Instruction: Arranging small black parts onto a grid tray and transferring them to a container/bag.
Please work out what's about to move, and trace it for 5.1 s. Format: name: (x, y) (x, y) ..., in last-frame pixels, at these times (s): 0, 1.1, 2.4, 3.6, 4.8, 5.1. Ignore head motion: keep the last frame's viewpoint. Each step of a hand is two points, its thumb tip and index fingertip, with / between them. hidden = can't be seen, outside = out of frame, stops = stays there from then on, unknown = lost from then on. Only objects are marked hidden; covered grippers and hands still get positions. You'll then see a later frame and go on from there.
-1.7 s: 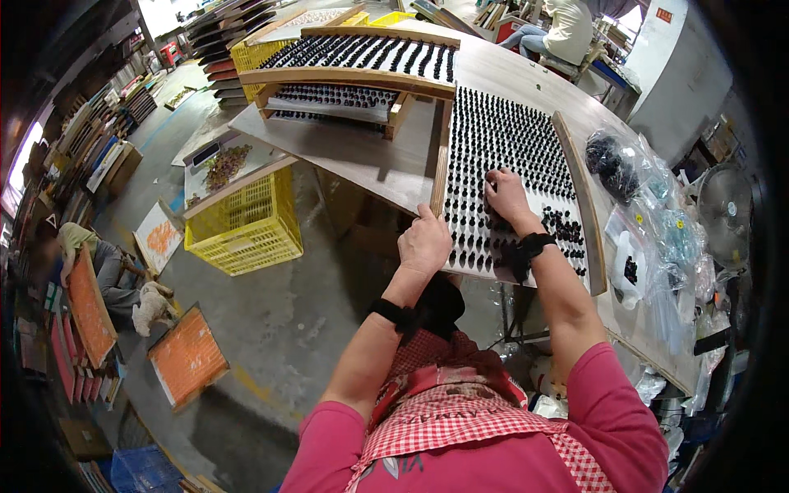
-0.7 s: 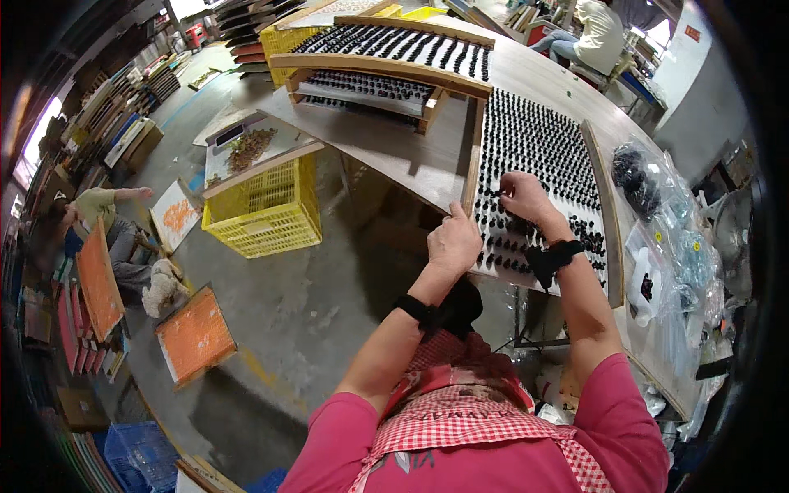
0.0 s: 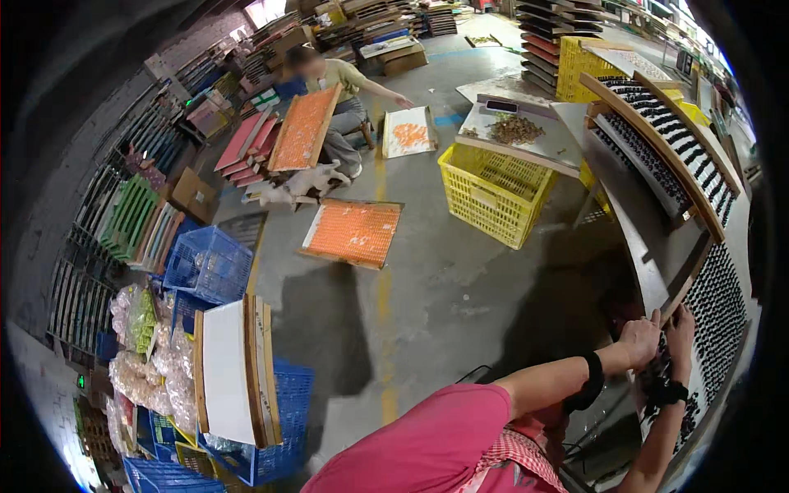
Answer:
white grid tray with wooden rails: (703, 325) (696, 338) stops
left hand: (641, 347)/(647, 307) (651, 336)/(643, 311) (630, 349)/(633, 327) stops
right hand: (672, 316)/(674, 305) (643, 348)/(658, 325) (638, 354)/(650, 335) (649, 354)/(653, 346) (652, 345)/(666, 327) (657, 349)/(659, 343)

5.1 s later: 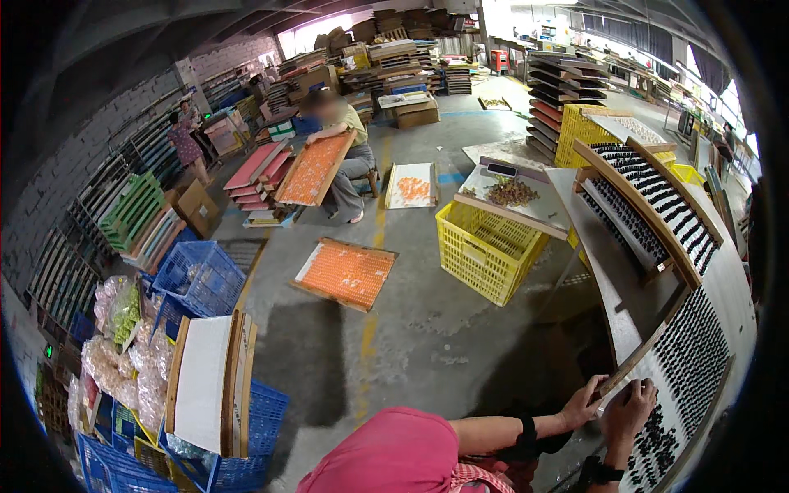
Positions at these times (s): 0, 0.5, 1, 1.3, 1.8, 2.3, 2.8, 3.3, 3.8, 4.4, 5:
left hand: (603, 399)/(607, 377) (604, 397)/(608, 374) (604, 397)/(608, 374) (603, 394)/(607, 371) (604, 393)/(608, 370) (603, 394)/(606, 372) (595, 384)/(597, 367) (594, 388)/(596, 371) (603, 396)/(606, 376) stops
right hand: (632, 391)/(635, 385) (634, 393)/(635, 389) (633, 404)/(637, 397) (631, 399)/(637, 388) (632, 401)/(638, 395) (629, 402)/(632, 392) (631, 425)/(650, 405) (619, 416)/(647, 386) (640, 408)/(650, 394) (636, 396)/(648, 377) (636, 398)/(641, 389)

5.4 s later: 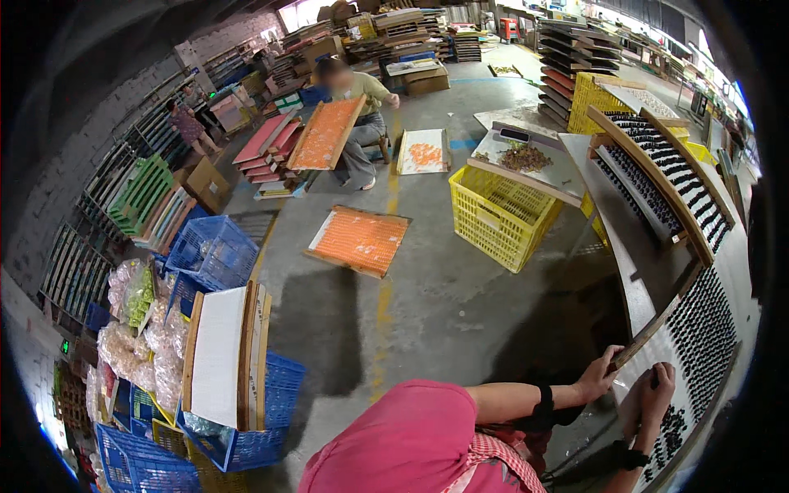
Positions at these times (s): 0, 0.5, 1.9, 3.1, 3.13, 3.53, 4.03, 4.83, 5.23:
pile of small black parts: (655, 381) (651, 387) (655, 405) (652, 422) (650, 413) (652, 397) (643, 389) (647, 398) (649, 397)
left hand: (617, 371)/(621, 347) (617, 372)/(622, 347) (616, 374)/(623, 350) (615, 379)/(621, 361) (613, 376)/(618, 359) (609, 348)/(610, 333) (606, 346)/(608, 333) (588, 363)/(592, 349) (607, 467)/(625, 467)
right hand: (654, 378)/(658, 367) (637, 404)/(652, 383) (665, 444)/(680, 437) (667, 449)/(677, 442) (667, 445)/(676, 438) (662, 434)/(670, 424) (674, 402)/(681, 401) (659, 439)/(672, 435) (654, 448)/(664, 443)

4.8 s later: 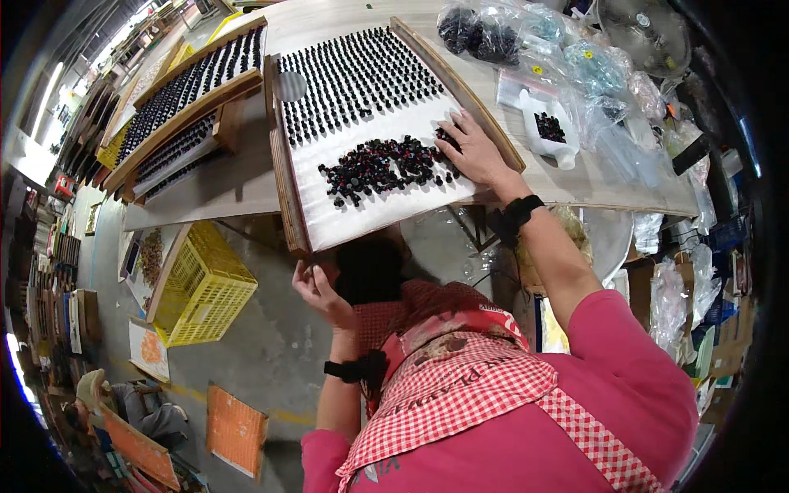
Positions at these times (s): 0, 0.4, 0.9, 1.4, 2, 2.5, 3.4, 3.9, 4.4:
pile of small black parts: (385, 168) (382, 167) (396, 160) (393, 153) (392, 153) (399, 151) (392, 160) (388, 159) (371, 170)
left hand: (318, 267)/(306, 257) (455, 223)/(461, 200) (469, 220)/(471, 195) (464, 227)/(467, 190) (466, 231)/(471, 193) (468, 228)/(473, 196) (464, 221)/(474, 195) (465, 215)/(472, 193) (466, 226)/(471, 199)
right hand: (441, 144)/(444, 122) (450, 150)/(449, 136) (455, 139)/(448, 129) (454, 120)/(450, 109) (454, 126)/(452, 114) (463, 126)/(461, 117) (447, 146)/(447, 124) (447, 154)/(446, 126) (414, 169)/(398, 136)

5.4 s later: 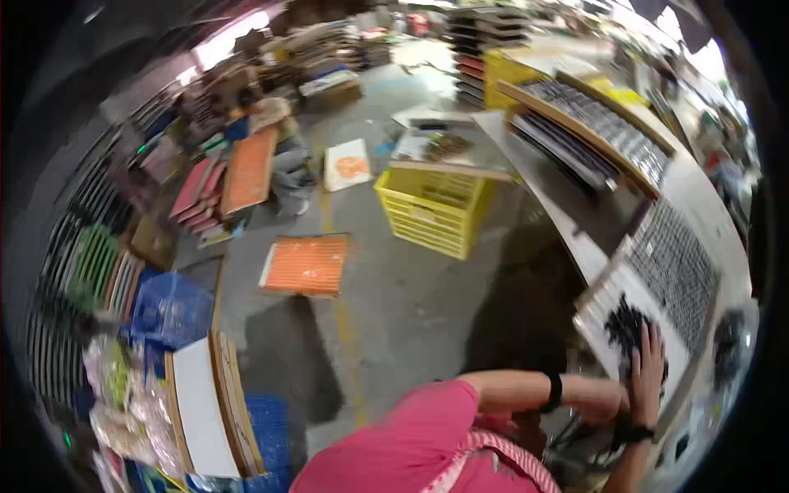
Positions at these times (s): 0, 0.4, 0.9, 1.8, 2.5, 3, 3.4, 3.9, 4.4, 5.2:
pile of small black parts: (630, 333) (640, 343) (633, 338) (642, 353) (628, 334) (630, 334) (628, 333) (625, 330) (626, 328) (635, 354)
left hand: (598, 432)/(604, 429) (593, 411)/(599, 419) (593, 415)/(599, 422) (574, 408)/(585, 416) (498, 399)/(502, 395) (508, 395)/(515, 388) (512, 389)/(519, 382) (508, 390)/(516, 384) (507, 389)/(516, 382) (315, 238)/(303, 237)
right hand: (640, 362)/(648, 338) (665, 350)/(677, 331) (640, 354)/(654, 334) (664, 422)/(680, 411) (638, 357)/(643, 341) (645, 349)/(653, 339) (643, 350)/(650, 341) (642, 349)/(648, 341) (642, 346)/(648, 337) (397, 365)/(366, 335)

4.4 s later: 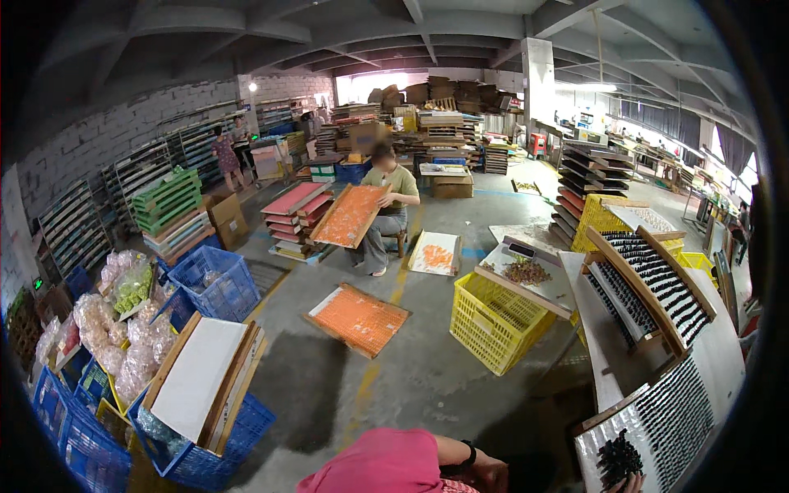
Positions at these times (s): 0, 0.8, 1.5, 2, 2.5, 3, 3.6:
pile of small black parts: (619, 461) (618, 479) stops
left hand: (493, 487)/(503, 486) (408, 297)/(397, 292) (353, 322)/(355, 322) (488, 411)/(495, 398) (501, 448)/(519, 443) (506, 455)/(525, 449) (509, 465)/(530, 456)
right hand: (626, 478)/(634, 473) (432, 417)/(424, 382) (388, 395)/(375, 381) (438, 382)/(432, 374) (443, 404)/(438, 399) (451, 405)/(443, 399) (458, 404)/(451, 398)

